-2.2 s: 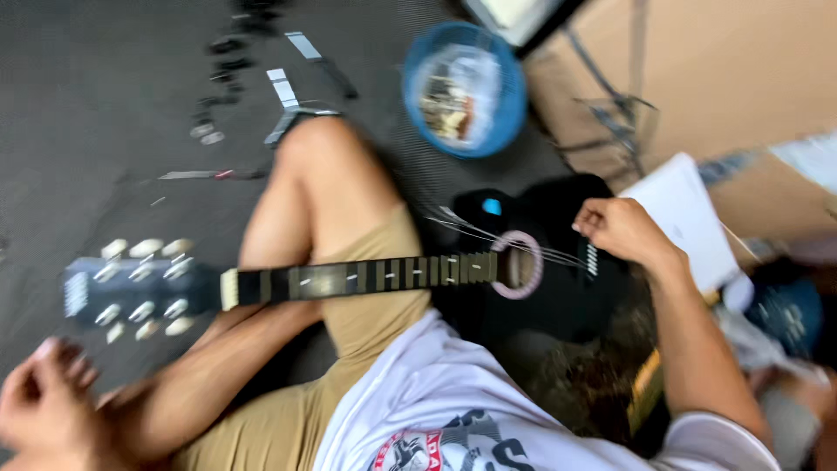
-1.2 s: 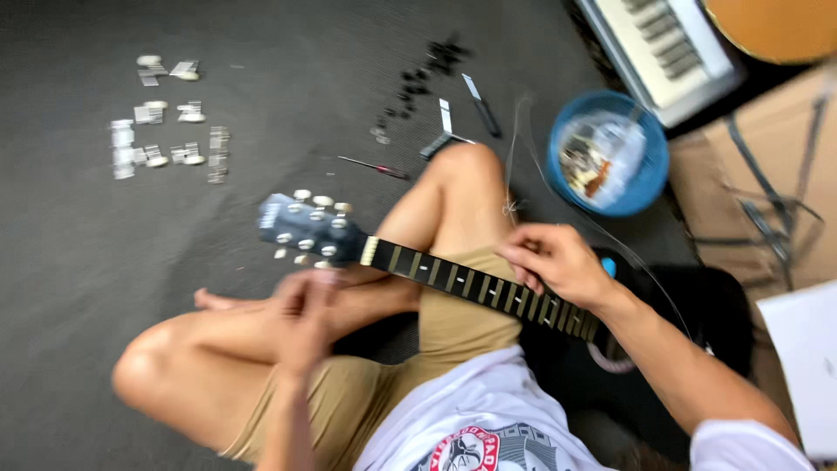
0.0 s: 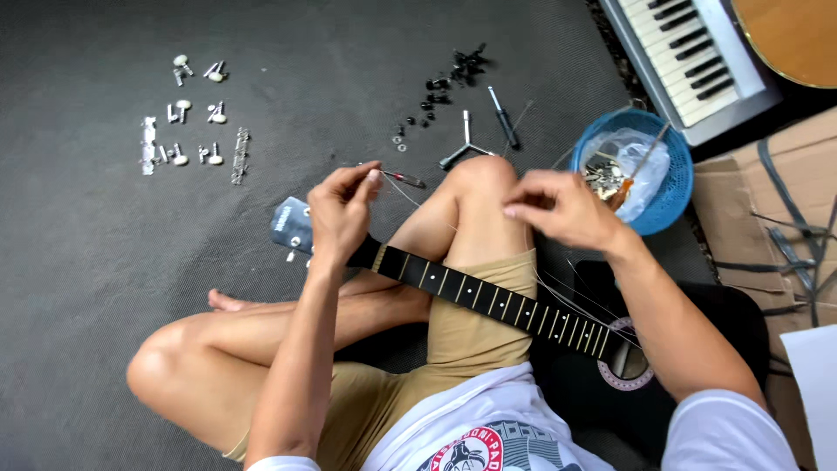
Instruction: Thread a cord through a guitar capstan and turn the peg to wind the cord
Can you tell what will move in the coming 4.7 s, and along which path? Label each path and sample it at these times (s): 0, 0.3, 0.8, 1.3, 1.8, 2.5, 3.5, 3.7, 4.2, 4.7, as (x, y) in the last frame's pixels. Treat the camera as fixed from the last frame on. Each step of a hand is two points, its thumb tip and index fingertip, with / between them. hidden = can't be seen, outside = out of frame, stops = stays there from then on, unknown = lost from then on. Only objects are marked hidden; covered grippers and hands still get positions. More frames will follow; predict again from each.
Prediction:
thin metal guitar string: (445, 225) (455, 221) (452, 228) (455, 232) (449, 285) (401, 281) (340, 244) stops
left hand: (375, 174)/(378, 161) (378, 160)/(383, 149) (375, 165)/(378, 155) (373, 170)/(368, 156) (333, 240)/(332, 233) (330, 259)/(320, 251) (331, 256)/(319, 249) (327, 257)/(321, 251) (323, 270)/(315, 267) (330, 269)/(322, 266)
right hand: (506, 212)/(503, 200) (519, 259)/(515, 248) (548, 238)/(544, 240) (487, 166)/(480, 165) (487, 150)/(488, 93) (351, 252)/(339, 237) (335, 230)/(333, 228) (338, 229)/(334, 227) stops

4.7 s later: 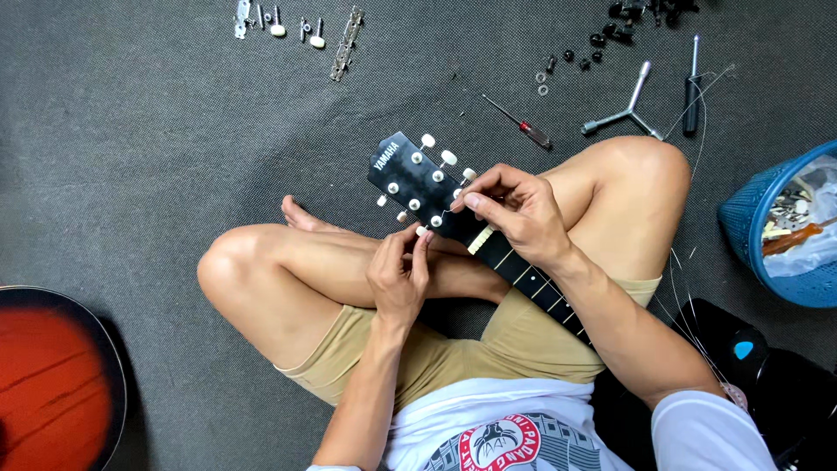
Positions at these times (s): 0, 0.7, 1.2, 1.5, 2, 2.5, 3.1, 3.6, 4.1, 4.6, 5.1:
left hand: (428, 233)/(420, 227) (428, 232)/(421, 227) (415, 233)/(409, 230) (414, 225)/(431, 244) (416, 223)/(430, 238) (426, 233)/(424, 232) (419, 223)/(426, 238) (412, 228)/(427, 239) (413, 220)/(426, 238) (424, 230)/(426, 233) (427, 232)/(422, 232)

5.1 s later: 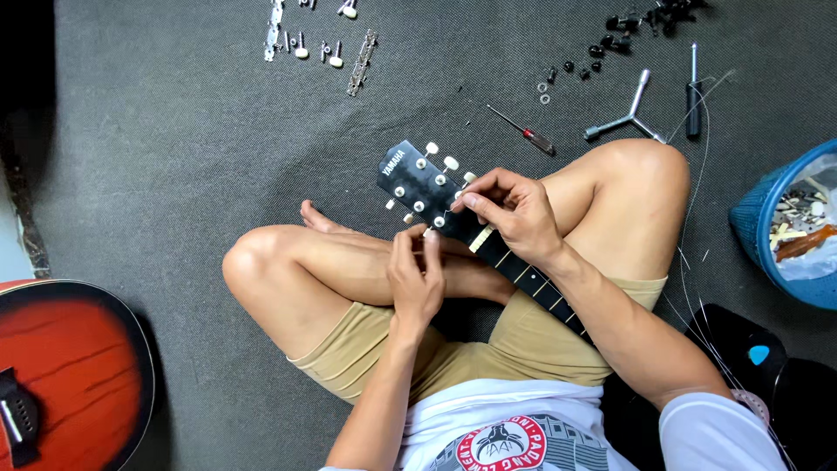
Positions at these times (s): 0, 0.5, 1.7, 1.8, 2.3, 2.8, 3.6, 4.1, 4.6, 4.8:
left hand: (432, 233)/(428, 233) (430, 232)/(428, 236) (431, 235)/(429, 236) (419, 242)/(424, 239) (443, 218)/(443, 211) (433, 213)/(441, 208) (445, 205)/(444, 201) (441, 209)/(441, 206) (439, 210)/(438, 208) (434, 238)/(443, 202)

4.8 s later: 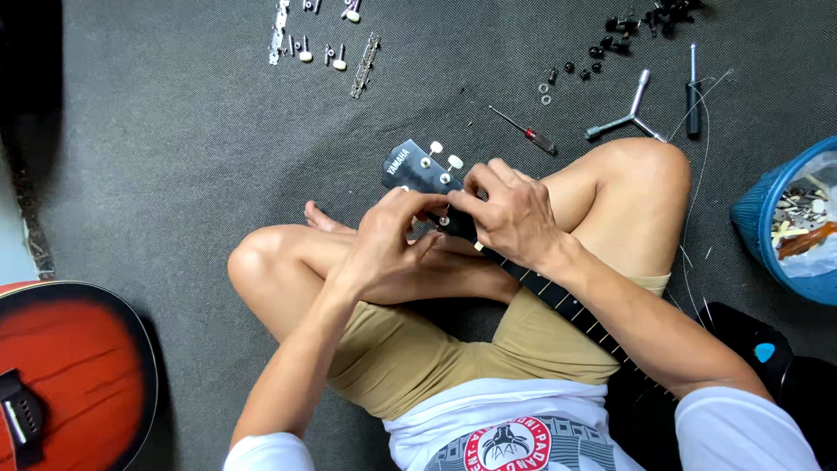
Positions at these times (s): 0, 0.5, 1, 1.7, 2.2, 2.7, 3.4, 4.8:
left hand: (438, 236)/(447, 200) (437, 215)/(442, 205) (442, 226)/(439, 210) (425, 228)/(443, 243) (427, 225)/(437, 238) (420, 225)/(445, 249) (423, 226)/(440, 239) (428, 249)/(422, 236)

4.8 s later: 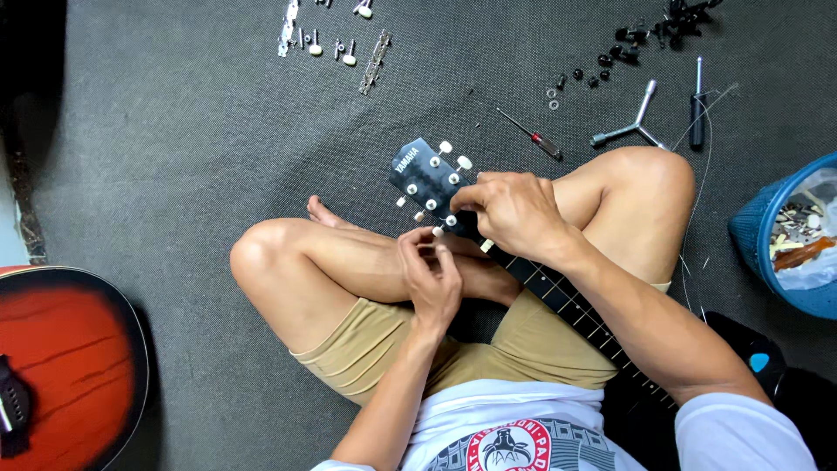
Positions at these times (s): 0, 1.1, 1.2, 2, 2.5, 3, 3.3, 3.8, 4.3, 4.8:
left hand: (436, 246)/(431, 233) (442, 217)/(452, 216) (436, 214)/(448, 218) (449, 208)/(444, 215) (446, 222)/(446, 219) (448, 213)/(450, 212) (446, 216)/(448, 216) (447, 225)/(448, 220) (444, 226)/(443, 221) (439, 236)/(437, 228)
right hand: (468, 197)/(458, 209) (471, 198)/(471, 200) (472, 198)/(470, 210) (468, 197)/(471, 200) (458, 209)/(461, 210) (470, 207)/(467, 211) (464, 197)/(467, 210) (461, 204)/(462, 210) (460, 210)/(453, 210) (463, 224)/(452, 221)

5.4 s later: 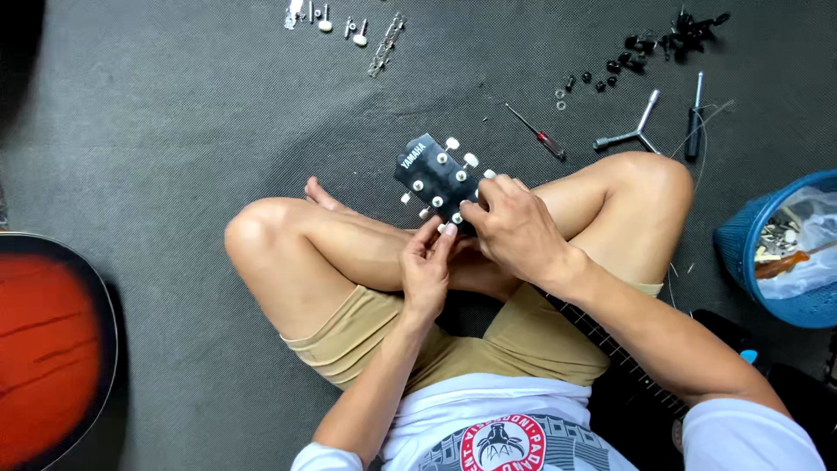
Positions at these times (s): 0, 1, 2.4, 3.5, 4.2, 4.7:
thin metal guitar string: (462, 209) (458, 211) (463, 206) (460, 199) (463, 254) (467, 273)
white guitar tuning peg: (443, 229) (444, 229) (446, 225) (439, 233) (431, 241) (431, 241)
left hand: (452, 228)/(448, 215) (441, 228)/(445, 211) (440, 213)/(458, 232) (440, 223)/(452, 236) (455, 260)/(459, 247) (463, 272)/(465, 267)
right hand: (477, 207)/(472, 214) (472, 210)/(466, 215) (466, 201)/(469, 201) (465, 196)/(467, 203) (468, 241)/(464, 252) (473, 273)/(468, 274)

